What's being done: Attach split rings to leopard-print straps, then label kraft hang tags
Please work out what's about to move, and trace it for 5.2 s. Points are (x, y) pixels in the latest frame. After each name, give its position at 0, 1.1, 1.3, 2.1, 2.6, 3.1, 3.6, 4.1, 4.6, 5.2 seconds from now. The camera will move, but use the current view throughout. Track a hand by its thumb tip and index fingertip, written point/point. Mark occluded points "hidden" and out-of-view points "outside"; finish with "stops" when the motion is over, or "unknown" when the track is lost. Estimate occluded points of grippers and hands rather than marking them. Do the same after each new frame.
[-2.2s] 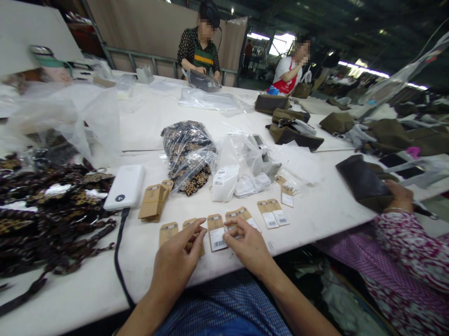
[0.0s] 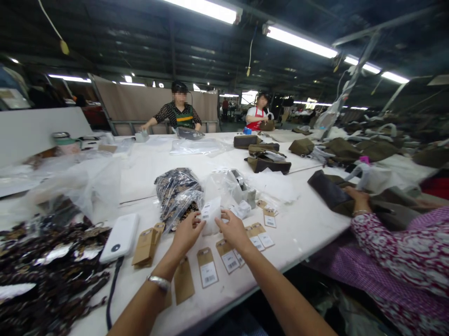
white barcode sticker: (206, 213) (197, 219) (198, 216) (197, 220) (190, 219) (182, 218) (204, 243) (192, 258) (189, 276) (180, 286)
white sticker backing strip: (211, 216) (207, 216) (208, 214) (204, 223) (203, 227) (213, 219) stops
left hand: (204, 221)/(202, 214) (202, 225)/(198, 213) (200, 225)/(197, 211) (195, 225)/(192, 211) (189, 222)/(186, 207) (178, 222)/(169, 207) (199, 261)/(203, 241) (189, 256)/(179, 237) (166, 273)/(163, 256) (165, 277)/(166, 261)
right hand: (217, 220)/(219, 212) (206, 225)/(211, 240) (205, 224)/(205, 235) (205, 223)/(209, 236) (208, 221)/(204, 223) (220, 214)/(223, 205) (205, 245)/(208, 248) (199, 262)/(202, 258) (198, 272)/(200, 262) (191, 280)/(191, 273)

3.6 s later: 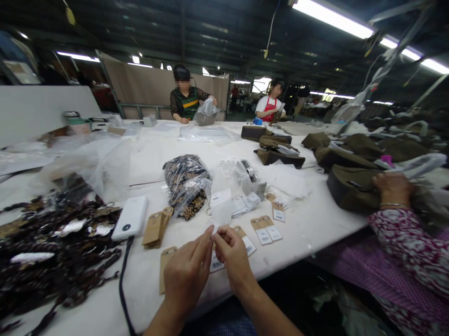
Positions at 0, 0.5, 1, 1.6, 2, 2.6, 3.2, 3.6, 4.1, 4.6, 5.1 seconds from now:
white barcode sticker: (214, 231) (201, 244) (198, 261) (189, 269) (189, 270) (187, 272) (189, 270) (188, 272) (193, 272) stops
white sticker backing strip: (221, 206) (221, 206) (221, 206) (221, 206) (221, 206) (221, 206) (221, 206) (221, 206) (221, 206) (219, 213) (223, 221)
left hand: (208, 247)/(212, 228) (198, 242)/(188, 223) (175, 256)/(171, 239) (174, 260)/(174, 244) (175, 261)/(176, 244) (179, 263)/(180, 246) (185, 273)/(187, 249) (185, 274)/(188, 250) (187, 274)/(195, 258) (201, 222)/(201, 213) (214, 217)/(211, 202)
right hand: (214, 232)/(216, 236) (208, 249)/(210, 245) (206, 258)/(207, 248) (199, 265)/(199, 257) (198, 265)/(198, 257) (198, 266)/(198, 258) (199, 265)/(198, 257) (203, 264)/(202, 249) (222, 248)/(215, 241) (223, 205)/(224, 207) (227, 217)/(223, 218)

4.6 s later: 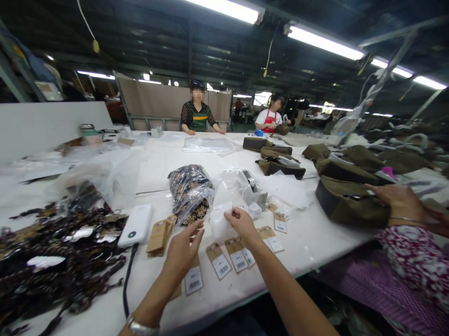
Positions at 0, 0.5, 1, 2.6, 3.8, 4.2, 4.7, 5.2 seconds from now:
white barcode sticker: hidden (219, 222) (221, 233) (212, 250) (207, 283) (189, 270) (173, 285) (171, 288)
white sticker backing strip: (222, 222) (225, 230) (226, 240) hidden hidden hidden hidden hidden
left hand: (204, 231)/(204, 222) (217, 226)/(214, 211) (220, 234)/(215, 215) (206, 262)/(210, 247) (199, 281)/(191, 255) (166, 270)/(163, 254) (155, 276)/(159, 259) (156, 280)/(161, 261)
right hand: (225, 214)/(226, 217) (229, 225)/(225, 226) (227, 239)/(222, 243) unknown

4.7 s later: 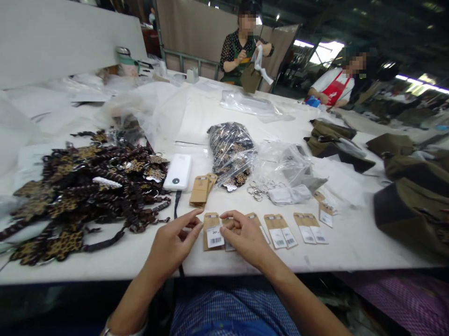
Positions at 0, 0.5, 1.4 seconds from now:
left hand: (201, 225)/(203, 211) (201, 229)/(205, 214) (205, 237)/(210, 216)

